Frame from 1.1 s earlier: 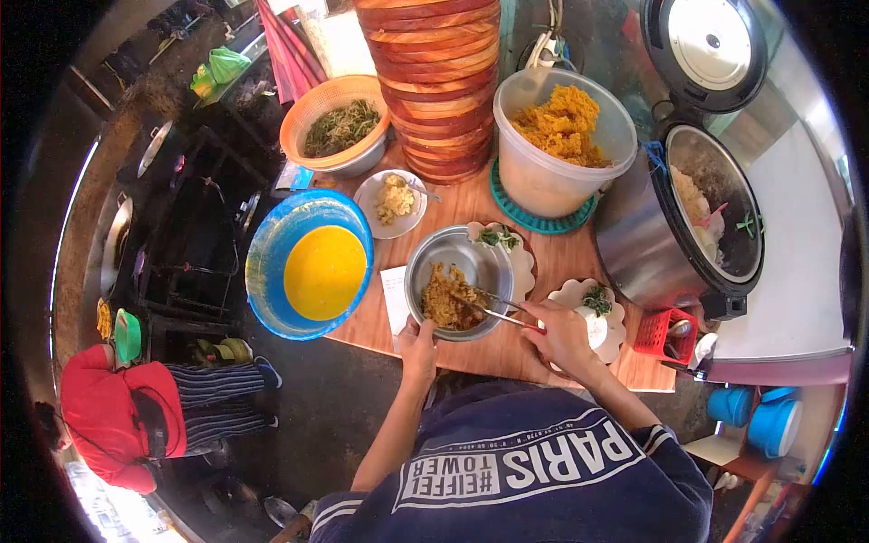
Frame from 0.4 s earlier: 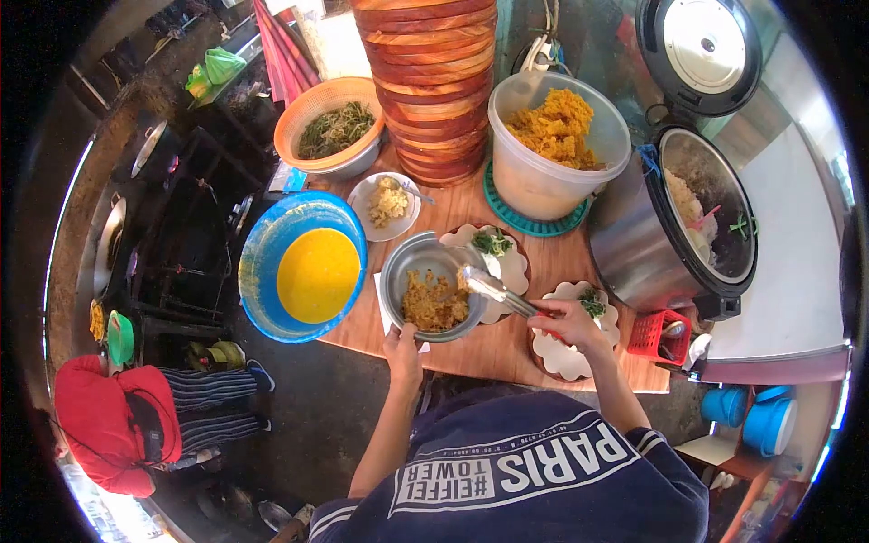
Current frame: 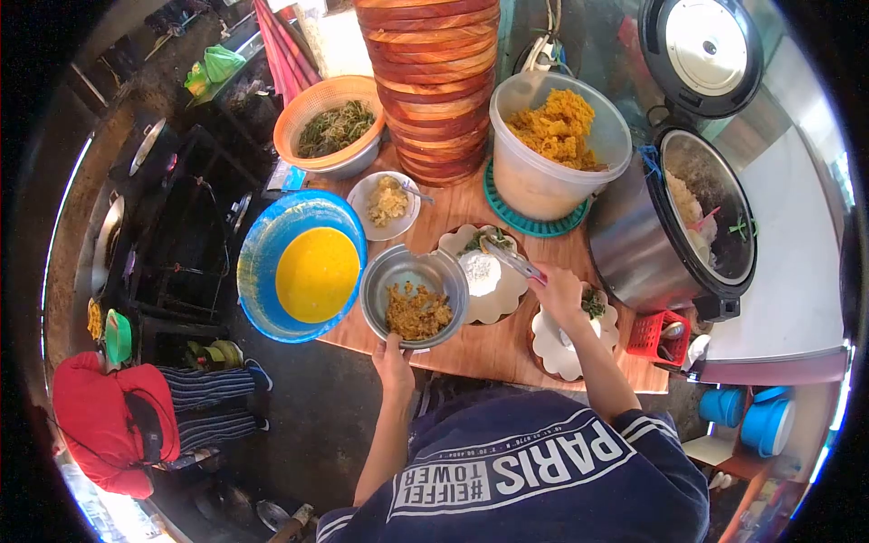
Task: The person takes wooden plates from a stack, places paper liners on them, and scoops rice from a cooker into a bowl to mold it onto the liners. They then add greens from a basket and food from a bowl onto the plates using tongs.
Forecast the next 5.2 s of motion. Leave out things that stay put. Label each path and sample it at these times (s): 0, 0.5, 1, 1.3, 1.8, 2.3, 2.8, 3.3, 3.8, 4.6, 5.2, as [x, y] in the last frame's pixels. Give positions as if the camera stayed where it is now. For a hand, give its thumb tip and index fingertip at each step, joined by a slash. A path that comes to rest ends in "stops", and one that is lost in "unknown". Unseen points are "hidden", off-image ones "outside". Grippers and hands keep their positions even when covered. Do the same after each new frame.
metal bowl of yellow-brown food: [414, 297] [410, 300] [423, 289] [445, 285] [470, 288] [491, 291] [509, 299] [507, 304] [530, 299] [547, 304] [540, 301]
metal tongs with red handle: [513, 262] [510, 257] [489, 295] [487, 314] [506, 321] [536, 323] [618, 339] [622, 336] [622, 334] [578, 335] [625, 335]
left hand: [396, 335]/[396, 335] [390, 336]/[391, 337] [403, 328]/[403, 322] [419, 325]/[420, 322] [441, 326]/[442, 317] [461, 328]/[462, 319] [478, 332]/[474, 335] [478, 337]/[476, 333] [499, 328]/[498, 326] [514, 332]/[516, 323] [510, 327]/[507, 330]
right hand: [531, 282]/[533, 267] [532, 281]/[533, 262] [517, 317]/[519, 290] [507, 340]/[508, 316] [527, 348]/[530, 323] [555, 349]/[555, 332] [620, 368]/[625, 353] [626, 361]/[635, 347] [629, 361]/[635, 344] [590, 362]/[593, 346] [633, 365]/[639, 349]

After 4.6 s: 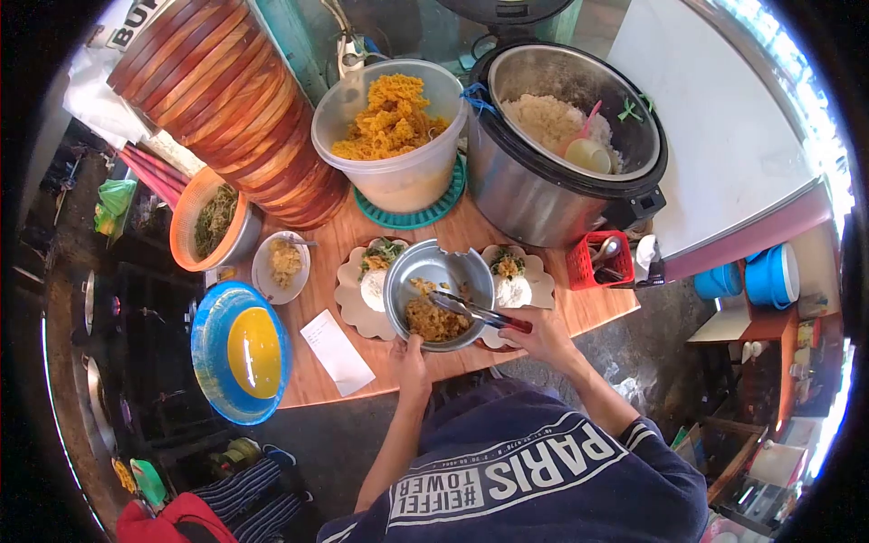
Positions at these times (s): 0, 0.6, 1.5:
metal bowl of yellow-brown food: [439, 295] [429, 296] [278, 337]
metal tongs with red handle: [479, 312] [535, 288] [531, 266]
left hand: [418, 337]/[417, 326] [411, 334]/[408, 338] [282, 389]/[285, 378]
right hand: [505, 334]/[502, 315] [558, 315]/[559, 295] [550, 292]/[554, 269]

